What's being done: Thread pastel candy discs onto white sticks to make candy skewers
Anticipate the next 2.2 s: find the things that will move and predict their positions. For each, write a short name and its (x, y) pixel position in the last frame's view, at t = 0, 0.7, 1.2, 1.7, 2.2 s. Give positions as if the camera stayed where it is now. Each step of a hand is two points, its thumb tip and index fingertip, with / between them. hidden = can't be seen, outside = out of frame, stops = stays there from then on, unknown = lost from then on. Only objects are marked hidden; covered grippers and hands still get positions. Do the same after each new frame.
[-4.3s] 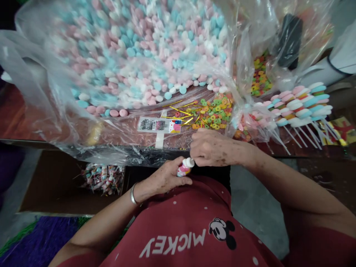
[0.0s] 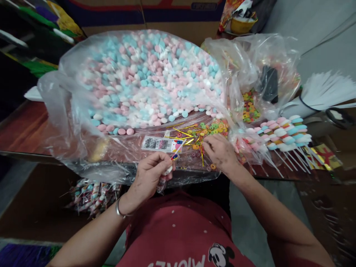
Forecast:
candy skewer in clear printed wrapper: (166, 174) (170, 175) (183, 177) (178, 175) (176, 173)
gold twist tie: hidden hidden (204, 133) (190, 149) (187, 150)
left hand: (172, 161)/(170, 167) (178, 157)/(173, 162) (189, 158)/(184, 162) (185, 157)/(180, 162) (182, 155)/(178, 157)
right hand: (205, 141)/(203, 144) (209, 131)/(208, 136) (205, 135)/(205, 134) (191, 151)/(187, 150) (188, 154)/(183, 153)

